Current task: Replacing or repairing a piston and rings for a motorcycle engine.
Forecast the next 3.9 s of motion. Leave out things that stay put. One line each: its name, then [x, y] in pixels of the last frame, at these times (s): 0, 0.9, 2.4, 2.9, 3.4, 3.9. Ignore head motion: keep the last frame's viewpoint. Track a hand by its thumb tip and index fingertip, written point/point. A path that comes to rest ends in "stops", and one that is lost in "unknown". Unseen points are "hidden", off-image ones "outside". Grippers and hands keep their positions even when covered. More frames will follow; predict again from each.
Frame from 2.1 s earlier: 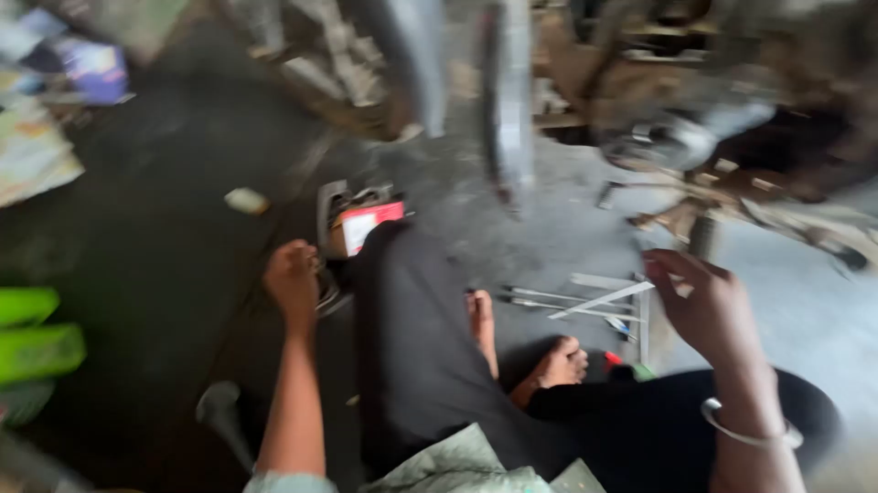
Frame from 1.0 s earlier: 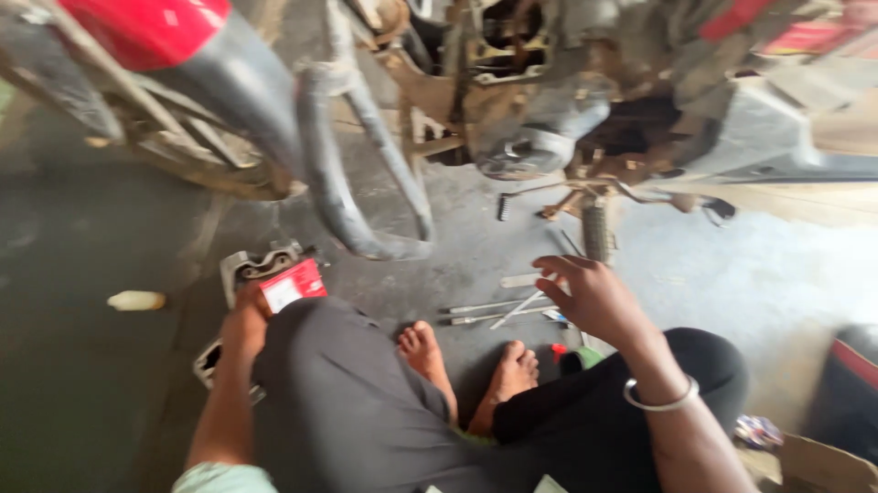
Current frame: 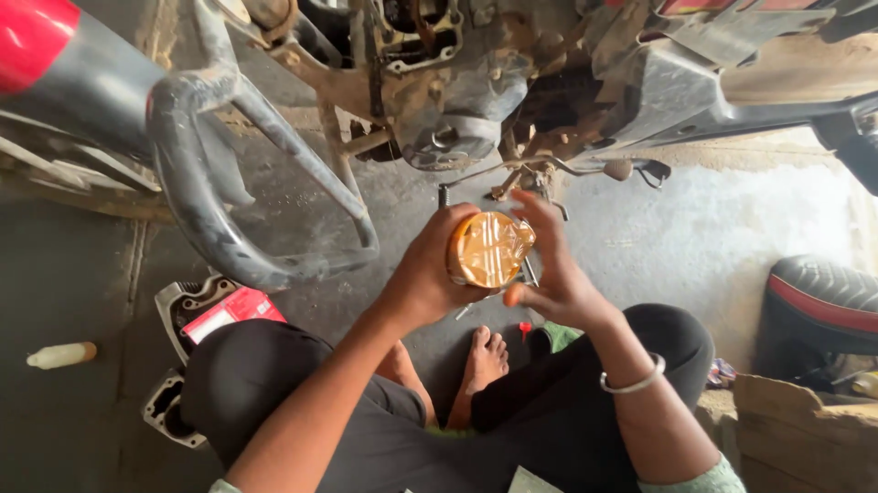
orange plastic cup: [487, 251] [476, 265] [471, 290] [481, 284] [477, 288] [488, 304]
gold foil seal: [490, 248] [489, 261] [522, 262] [474, 260] [470, 266] [498, 263]
white plastic wrapper: hidden hidden [474, 285] [492, 282] [489, 287] [496, 302]
left hand: [499, 294]/[478, 213] [497, 293]/[483, 227] [482, 326]/[485, 248] [489, 327]/[482, 239] [491, 301]/[486, 247] [489, 322]/[489, 262]
right hand: [505, 305]/[527, 198] [448, 292]/[478, 275] [483, 289]/[520, 199] [494, 251]/[503, 248] [488, 253]/[487, 247] [509, 238]/[505, 252]

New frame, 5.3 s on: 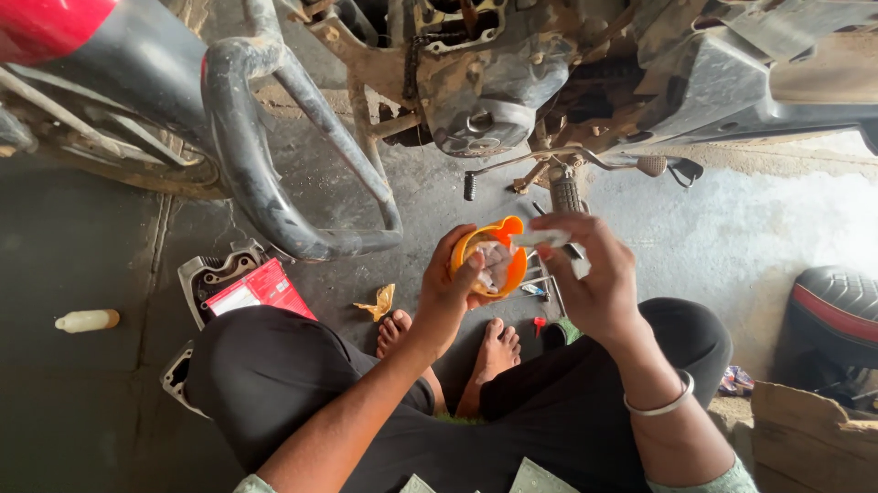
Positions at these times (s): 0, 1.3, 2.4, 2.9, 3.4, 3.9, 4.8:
orange plastic cup: [488, 260] [446, 266] hidden hidden hidden hidden [443, 248]
small clear packet with piston pin: [542, 238] [511, 244] [508, 264] [482, 250] [483, 268] [490, 277] [498, 284]
white plastic wrapper: [490, 263] [445, 269] hidden hidden hidden hidden hidden
left hand: [478, 257]/[476, 229] [439, 252]/[429, 248] [499, 256]/[498, 249] [475, 253]/[477, 248] [484, 255]/[484, 247] [480, 272]/[479, 263] [500, 266]/[495, 265]
right hand: [541, 246]/[549, 225] [504, 254]/[490, 220] [513, 253]/[513, 243] [486, 261]/[489, 247] [496, 262]/[495, 249] [497, 282]/[507, 279] [514, 274]/[510, 271]

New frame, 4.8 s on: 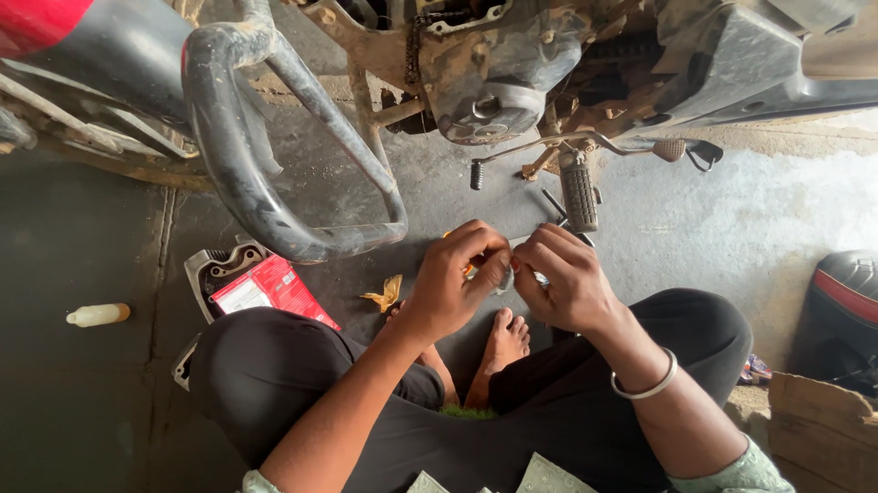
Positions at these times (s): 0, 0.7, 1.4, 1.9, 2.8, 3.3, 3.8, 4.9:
small clear packet with piston pin: [505, 274] [504, 263] [506, 271] [513, 260] [463, 232] [452, 226] [481, 243] [480, 224]
left hand: [508, 255]/[502, 254] [502, 260]/[504, 254] [502, 263]/[503, 258] [510, 271]/[501, 271] [449, 207]/[462, 219] [433, 200]/[452, 211] [469, 214]/[474, 227] [441, 216]/[440, 210]
right hand: [523, 263]/[518, 261] [507, 257]/[513, 243] [519, 254]/[530, 245] [529, 258]/[559, 262] [504, 279]/[534, 284] [522, 281]/[506, 275] [487, 263]/[482, 248] [484, 234]/[491, 233]

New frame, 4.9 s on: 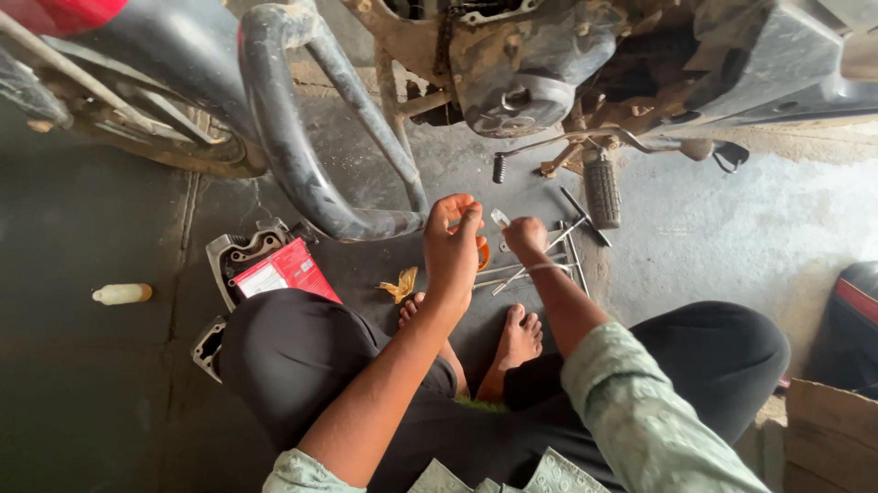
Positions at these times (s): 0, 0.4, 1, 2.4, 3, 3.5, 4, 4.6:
silver piston: hidden hidden hidden [543, 240] [527, 236] [544, 238] [597, 211] [583, 219]
white plastic wrapper: hidden hidden [480, 240] [546, 237] [506, 202] [495, 217] [530, 310] [486, 318]
left hand: [473, 207]/[471, 201] [481, 201]/[481, 199] [464, 241]/[467, 216] [518, 219]/[541, 213] [489, 204]/[521, 210] [490, 238]/[498, 213] [533, 300]/[513, 304] [565, 282]/[524, 176]
right hand: [503, 230]/[510, 230] [482, 235]/[486, 233] [475, 246]/[487, 244] [576, 225]/[587, 211] [522, 259]/[541, 229] [568, 233]/[549, 228] [645, 197]/[593, 191] [635, 208]/[579, 197]

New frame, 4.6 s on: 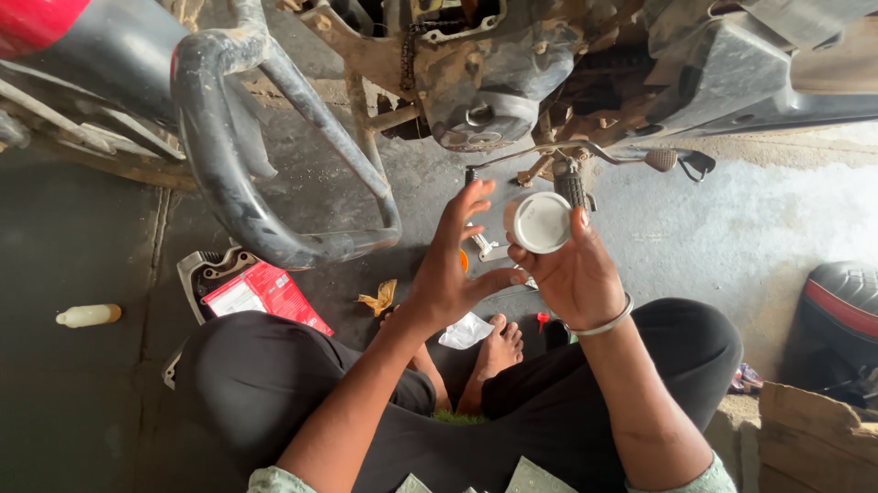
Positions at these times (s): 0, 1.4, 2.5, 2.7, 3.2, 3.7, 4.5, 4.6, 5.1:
silver piston: [539, 222] [476, 226] [461, 252] hidden hidden hidden hidden hidden hidden
green foil ring packet with yellow label: hidden hidden [485, 251] [486, 239] [509, 223] [501, 244] [499, 261] [494, 260] [488, 244]
pale translucent printed packet: hidden hidden [480, 257] [476, 240] [470, 248] [470, 274] hidden hidden hidden
left hand: [523, 284]/[477, 184] [493, 252]/[481, 193] [481, 225]/[462, 250] [475, 242]/[442, 246] [459, 246]/[452, 245] [486, 225]/[485, 230] [494, 236]/[494, 237] [492, 235]/[493, 234] [477, 218]/[477, 216]
right hand: [585, 209]/[534, 201] [474, 234]/[460, 214] [492, 230]/[501, 224] [501, 219]/[508, 217] [510, 209]/[520, 202] [518, 225]/[515, 212] [516, 234]/[512, 227] [512, 242]/[510, 220] [509, 245]/[508, 221]

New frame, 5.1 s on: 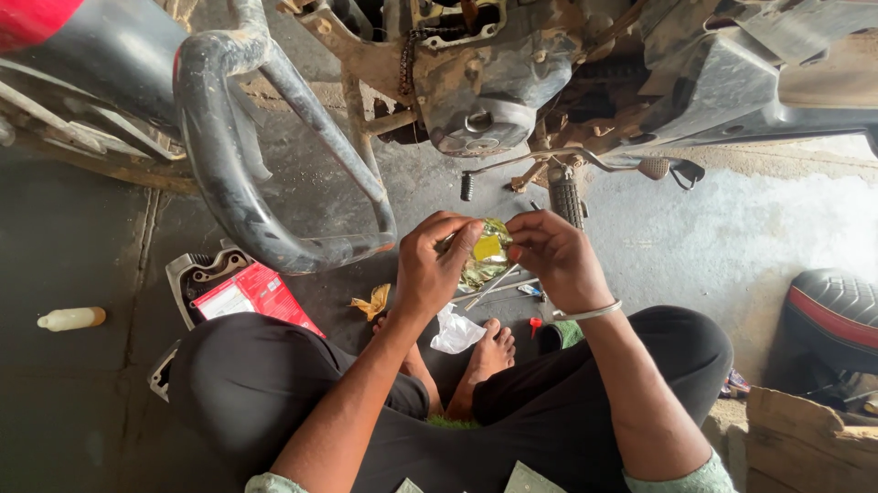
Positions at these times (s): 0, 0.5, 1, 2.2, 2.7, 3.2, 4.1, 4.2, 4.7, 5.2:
green foil ring packet with yellow label: [487, 252] [497, 269] [498, 277] [493, 284] [489, 287] [487, 303] [512, 263] [515, 266] [522, 270] [501, 238]
left hand: [477, 226]/[477, 224] [488, 250]/[489, 244] [494, 259]/[496, 250] [490, 258]/[492, 256] [493, 267]/[488, 261] [492, 270]/[492, 275] [499, 257]/[488, 242] [507, 271]/[496, 248] [510, 270]/[500, 273] [487, 244]/[471, 246]
right hand: [507, 253]/[506, 230] [505, 242]/[508, 223] [506, 254]/[508, 246] [499, 258]/[504, 250] [503, 263]/[501, 255] [509, 269]/[500, 265] [561, 217]/[560, 217] [560, 215]/[560, 215] [577, 211]/[580, 208] [548, 262]/[530, 255]

